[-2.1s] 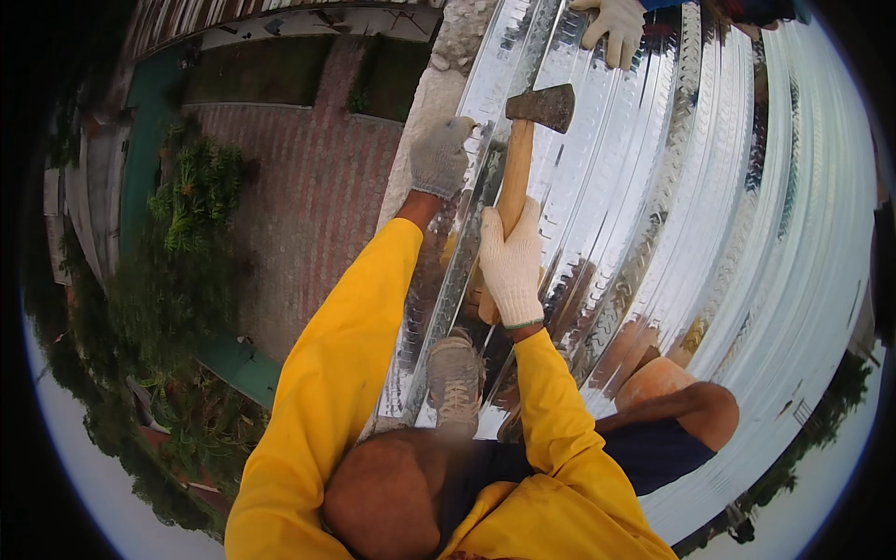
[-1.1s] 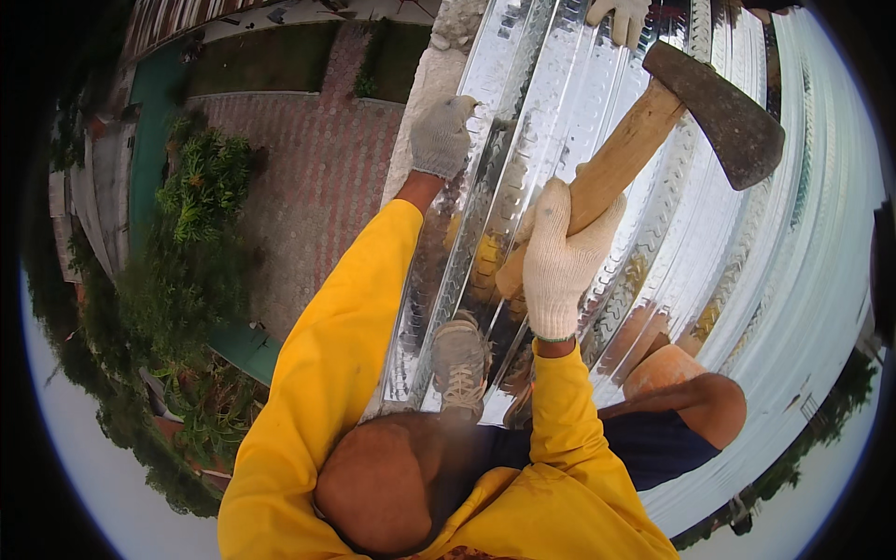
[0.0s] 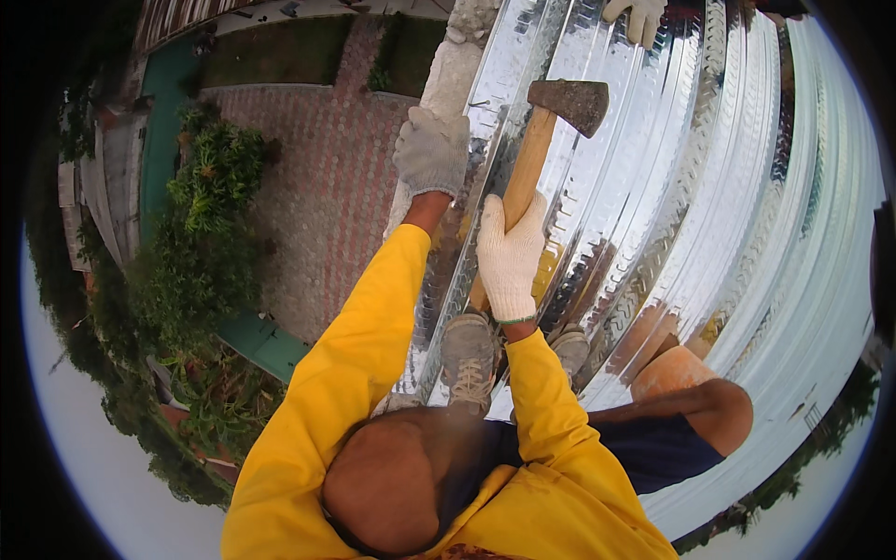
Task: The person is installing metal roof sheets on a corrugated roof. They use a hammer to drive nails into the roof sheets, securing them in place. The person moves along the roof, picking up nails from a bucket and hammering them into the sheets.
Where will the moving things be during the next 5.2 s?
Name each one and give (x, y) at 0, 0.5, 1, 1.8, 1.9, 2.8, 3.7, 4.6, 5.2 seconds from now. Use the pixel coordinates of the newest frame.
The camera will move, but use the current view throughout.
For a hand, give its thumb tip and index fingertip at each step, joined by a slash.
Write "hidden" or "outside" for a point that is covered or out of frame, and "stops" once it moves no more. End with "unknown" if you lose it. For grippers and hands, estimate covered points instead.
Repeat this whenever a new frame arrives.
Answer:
hatchet with wooden handle: (529, 161) (541, 172) (539, 171) (519, 164) (524, 166) (516, 156) (483, 157) (551, 178) (493, 167)
left hand: (466, 123)/(419, 114) (455, 141)/(400, 130) (442, 145)/(413, 136) (479, 112)/(477, 107) (479, 113)/(479, 108) (477, 114)/(477, 108) (483, 114)/(482, 108) (462, 151)/(419, 125) (461, 149)/(420, 123)
right hand: (494, 196)/(519, 190) (507, 195)/(523, 193) (506, 201)/(522, 197) (495, 195)/(514, 187) (498, 194)/(514, 187) (484, 190)/(505, 184) (463, 194)/(487, 186) (472, 195)/(494, 196) (470, 191)/(492, 193)

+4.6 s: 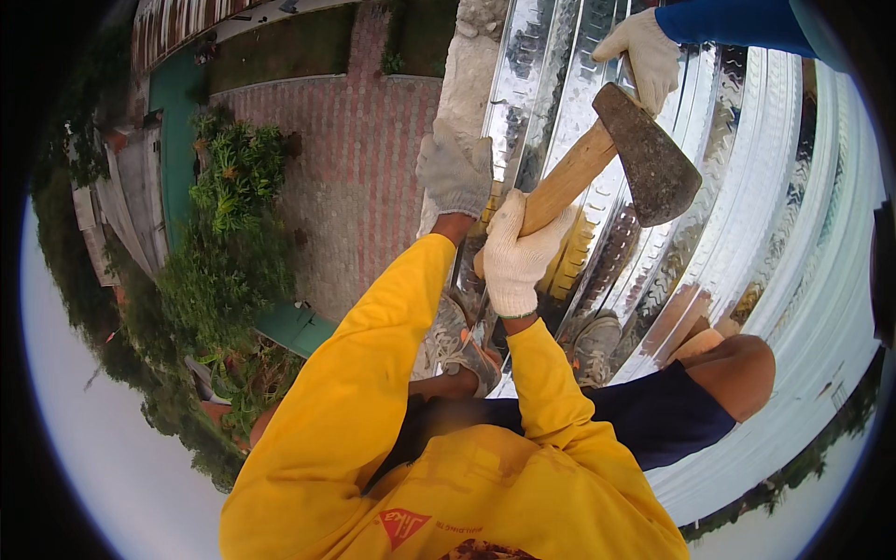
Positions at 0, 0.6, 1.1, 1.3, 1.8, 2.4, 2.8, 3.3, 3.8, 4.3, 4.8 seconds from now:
hatchet with wooden handle: (577, 171) (518, 162) (561, 150) (520, 166) (525, 168) (658, 207) (667, 176) (679, 222) (527, 169) (515, 174) (547, 161)
left hand: (486, 144)/(439, 122) (484, 142)/(439, 119) (482, 142)/(441, 123) (487, 141)/(445, 120) (488, 143)/(446, 122) (488, 144)/(449, 125) (484, 145)/(445, 127) (485, 143)/(450, 127) (490, 143)/(451, 122) (476, 144)/(450, 126) (466, 145)/(444, 122)
right hand: (500, 193)/(521, 190) (497, 188)/(520, 187) (516, 184)/(542, 175) (509, 191)/(531, 188) (499, 196)/(514, 192) (547, 183)/(567, 176) (560, 177)/(581, 173) (552, 182)/(571, 177) (512, 197)/(527, 189) (497, 201)/(513, 196) (506, 201)/(520, 194)

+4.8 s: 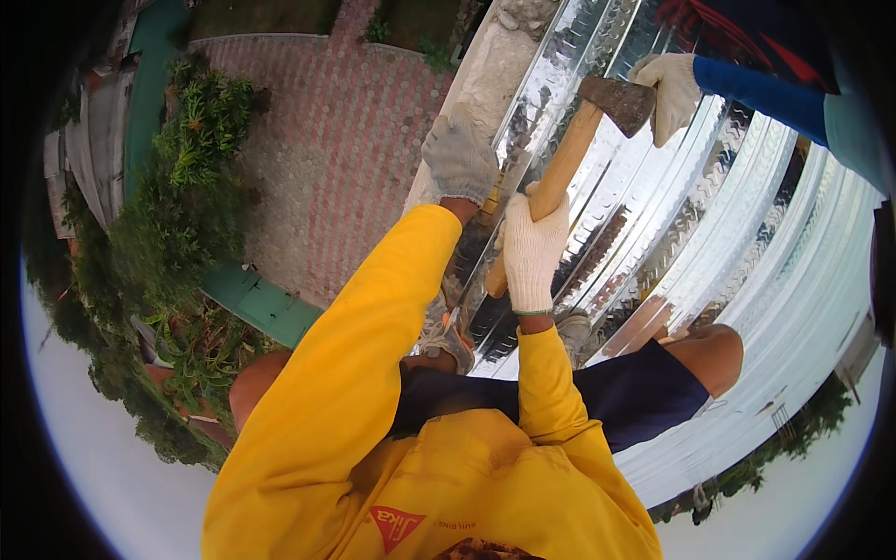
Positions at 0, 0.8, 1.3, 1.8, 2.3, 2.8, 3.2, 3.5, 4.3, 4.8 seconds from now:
hatchet with wooden handle: (563, 165) (544, 164) (684, 200) (453, 375) (448, 394) (486, 485) (429, 485) (392, 472) (383, 482) (333, 445)
orange bucket of nails: (663, 353) (663, 353) (663, 353) (663, 353) (663, 353) (663, 353) (663, 353) (663, 353) (665, 381) (706, 349)
left hand: (478, 130)/(461, 103) (477, 131)/(460, 102) (481, 134)/(446, 106) (475, 201)/(447, 173) (480, 286)/(455, 279) (417, 315)/(457, 274) (392, 501)/(389, 453) (337, 488)/(323, 461) (353, 500)/(328, 465) (318, 444)/(295, 416)
right hand: (516, 195)/(529, 191) (503, 192)/(514, 190) (611, 255)/(613, 219) (444, 421)/(427, 392) (427, 434)/(420, 407) (477, 495)/(468, 472) (478, 504)/(458, 469) (651, 470)/(657, 439) (698, 375)/(702, 363) (748, 327)/(748, 313)

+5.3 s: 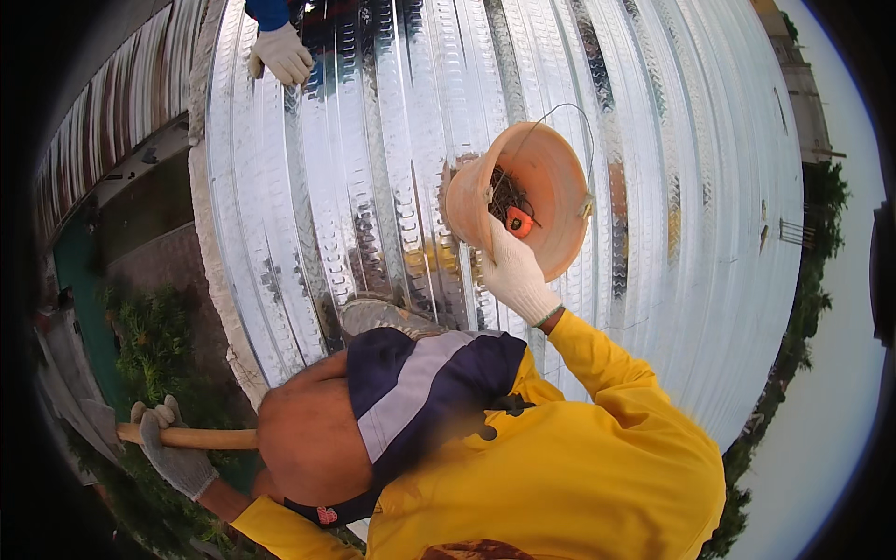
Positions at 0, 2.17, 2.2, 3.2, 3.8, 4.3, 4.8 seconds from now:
hatchet with wooden handle: (168, 437) (191, 469) (191, 470) (193, 462) (197, 464) (198, 462) (192, 428)
orange bucket of nails: (521, 200) (398, 236) stops
left hand: (146, 416)/(138, 400) (161, 451)/(151, 435) (161, 451)/(151, 434) (168, 444)/(158, 427) (170, 444)/(161, 427) (175, 445)/(164, 425) (166, 416)/(162, 395)
right hand: (483, 257)/(481, 216) (452, 216)/(462, 215) (451, 215)/(461, 214) (448, 193)/(458, 191) (444, 211)/(447, 211) stops

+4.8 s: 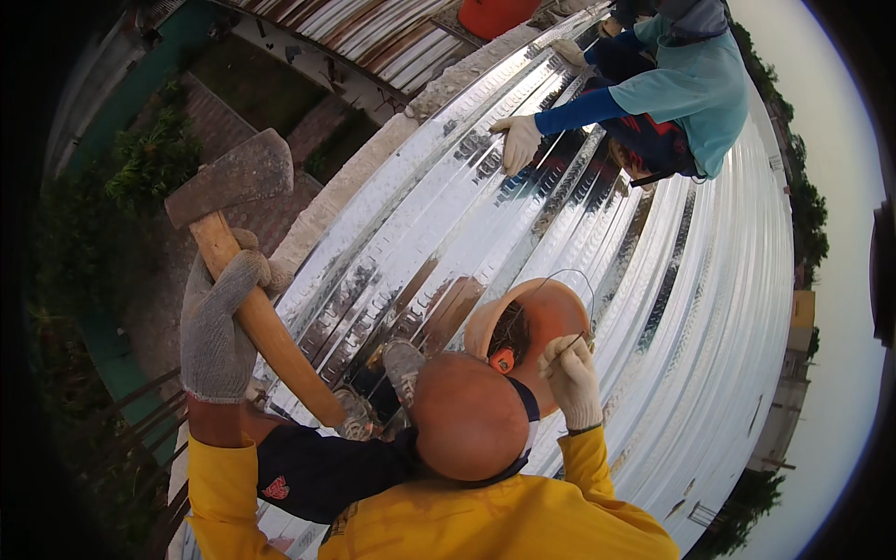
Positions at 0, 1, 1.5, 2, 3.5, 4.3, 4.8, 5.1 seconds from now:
hatchet with wooden handle: (249, 301) (278, 279) (451, 188) (552, 217) (574, 141) (580, 159) (535, 193) (405, 276)
long metal nail: (574, 343) (497, 276) (434, 223) hidden hidden hidden (568, 193) hidden
left hand: (246, 262)/(247, 238) (264, 262)/(260, 219) (290, 254)/(288, 222) (368, 359)/(363, 324) (400, 390)/(392, 371) (415, 381)/(408, 367) (437, 342)/(428, 283) (436, 368)/(436, 295)
right hand: (569, 351)/(561, 350) (344, 374)/(339, 367) (425, 241)/(422, 233) (572, 201)/(561, 197) (573, 111)/(552, 104) (594, 134)/(580, 135) (570, 203)/(547, 206) (459, 329)/(456, 310)

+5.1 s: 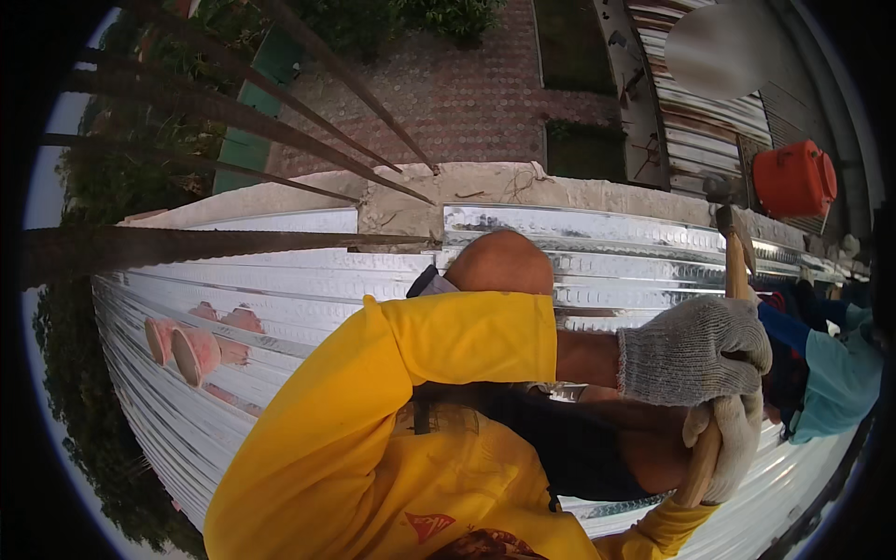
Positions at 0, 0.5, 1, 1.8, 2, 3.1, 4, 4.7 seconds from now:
hatchet with wooden handle: (731, 336) (786, 376) (766, 488) (674, 405) (676, 436) (619, 527) outside outside
left hand: (744, 396)/(755, 366) (766, 229)/(768, 225) (571, 113)/(593, 90) (631, 349)/(625, 327) (606, 390)/(609, 370) (229, 537)/(230, 535) (222, 449)/(225, 447) (190, 378)/(190, 381)
right hand: (732, 387)/(723, 375) (773, 380)/(801, 350) (759, 494)/(777, 459) (680, 452)/(689, 439) (659, 477)/(664, 469) (592, 559)/(603, 548) outside outside

